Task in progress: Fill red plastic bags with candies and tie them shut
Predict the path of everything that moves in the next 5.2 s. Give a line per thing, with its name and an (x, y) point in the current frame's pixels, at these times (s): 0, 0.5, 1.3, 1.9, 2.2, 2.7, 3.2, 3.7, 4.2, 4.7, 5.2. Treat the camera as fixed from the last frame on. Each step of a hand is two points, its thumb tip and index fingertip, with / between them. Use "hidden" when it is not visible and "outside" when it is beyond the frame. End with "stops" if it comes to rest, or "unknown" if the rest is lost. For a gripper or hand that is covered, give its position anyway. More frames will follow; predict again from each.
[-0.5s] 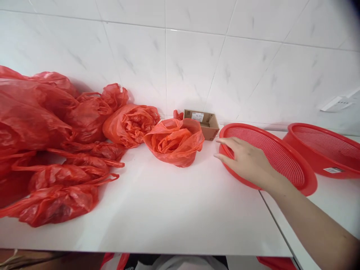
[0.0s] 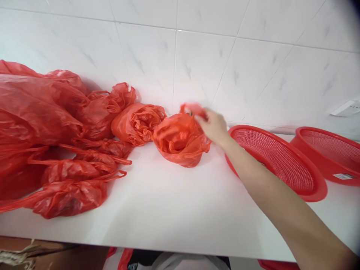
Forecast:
red plastic bag with handles: (188, 120) (208, 169) (206, 186) (212, 213) (202, 248) (200, 231) (210, 230) (213, 223) (214, 211) (215, 204) (220, 212)
right hand: (198, 116)/(197, 116) (229, 151)/(224, 145) (274, 188)/(277, 177) (218, 215)/(210, 200) (227, 247)/(218, 233) (222, 214)/(217, 204) (236, 259)/(236, 264) (212, 226)/(204, 227) unknown

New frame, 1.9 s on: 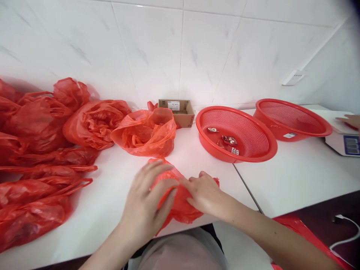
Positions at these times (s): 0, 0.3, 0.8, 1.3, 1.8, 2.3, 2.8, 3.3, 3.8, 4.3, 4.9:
red plastic bag with handles: (179, 197) (175, 229) (171, 215) (179, 211) (170, 206) (180, 194) (186, 187) (187, 193) (209, 199) (203, 182) (216, 190)
large red candy packet: (221, 144) (221, 144) (221, 144) (221, 144) (221, 144) (221, 144) (221, 144) (221, 144) (221, 144) (212, 154) (194, 174)
left hand: (166, 187)/(170, 183) (168, 203)/(167, 208) (161, 194)/(166, 187) (153, 167)/(156, 165) (170, 167)/(170, 148) (154, 190)/(151, 171) (171, 186)/(175, 176) (148, 204)/(167, 193) (166, 197)/(178, 182) (172, 179)/(175, 167) (185, 175)/(192, 173)
right hand: (189, 196)/(182, 184) (197, 221)/(191, 211) (187, 194)/(184, 187) (203, 228)/(205, 233) (176, 208)/(170, 211) unknown

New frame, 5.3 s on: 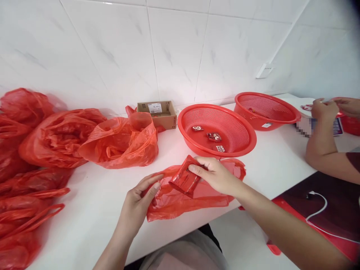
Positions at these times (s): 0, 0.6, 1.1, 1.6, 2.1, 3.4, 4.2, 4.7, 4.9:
red plastic bag with handles: (194, 191) (188, 186) (186, 185) (188, 183) (189, 184) (185, 187) (187, 184) stops
small red candy with white label: (220, 149) (220, 149) (212, 134) (180, 183) stops
dark red wrapped candy: (210, 137) (210, 137) (211, 136) (211, 136) (212, 136) (190, 161) (181, 192) stops
red and white wrapped candy: (217, 137) hidden hidden hidden (214, 138) (169, 185) stops
left hand: (161, 182)/(165, 175) (166, 197)/(166, 175) (156, 200)/(154, 179) (160, 194)/(157, 173) (159, 195)/(157, 173) (157, 193)/(152, 171) stops
right hand: (188, 167)/(189, 176) (216, 138)/(212, 133) (211, 136)/(206, 133) (194, 138)/(187, 131) (211, 144)/(207, 137) (183, 156)/(172, 149) (195, 122)/(191, 119) (201, 137)/(195, 129) (201, 137)/(198, 132)

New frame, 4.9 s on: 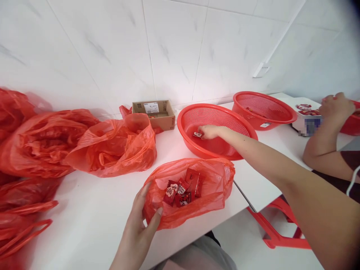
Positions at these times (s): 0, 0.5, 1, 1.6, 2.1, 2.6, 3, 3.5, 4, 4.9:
red plastic bag with handles: (188, 191) (186, 195) (185, 190) (185, 201) (168, 267) outside outside (173, 235) (169, 219) (177, 206)
red and white wrapped candy: (198, 134) (178, 183) (180, 180) hidden hidden hidden hidden hidden hidden hidden
left hand: (158, 204)/(149, 180) (150, 207)/(144, 198) (138, 206)/(136, 192) (90, 240)/(95, 228) (47, 222)/(79, 211) unknown
right hand: (201, 138)/(197, 133) (194, 185)/(180, 184) (243, 181)/(236, 174) (248, 177)/(251, 182) (210, 224)/(206, 223) (283, 239)/(280, 222) (229, 159)/(224, 149) (175, 171)/(162, 149) (195, 187)/(179, 166) (184, 178)/(171, 180)

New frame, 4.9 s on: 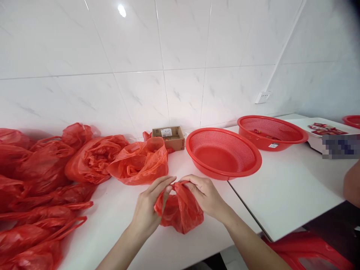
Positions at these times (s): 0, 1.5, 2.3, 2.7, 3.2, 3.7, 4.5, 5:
red plastic bag with handles: (180, 206) (179, 210) (184, 221) (180, 211) (178, 220) (177, 222) (163, 237) outside
left hand: (166, 189)/(173, 181) (159, 194)/(166, 191) (165, 214)/(176, 206) (169, 199)/(173, 195) (158, 200)/(166, 205) (144, 200)/(144, 191) (154, 210)/(155, 219) outside
right hand: (187, 184)/(177, 185) (193, 186)/(189, 186) (193, 206)/(181, 200) (194, 198)/(184, 193) (194, 190)/(192, 199) (196, 188)/(201, 199) (195, 193)/(195, 202) unknown

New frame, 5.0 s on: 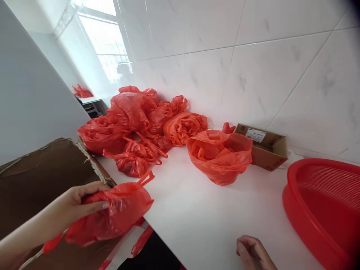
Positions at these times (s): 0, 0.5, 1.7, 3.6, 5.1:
red plastic bag with handles: (110, 214) (52, 183) (82, 176) (88, 180) (88, 180)
left hand: (113, 202)/(113, 200) (65, 169)/(62, 171) (80, 165)/(77, 165) (73, 146)/(74, 143) unknown

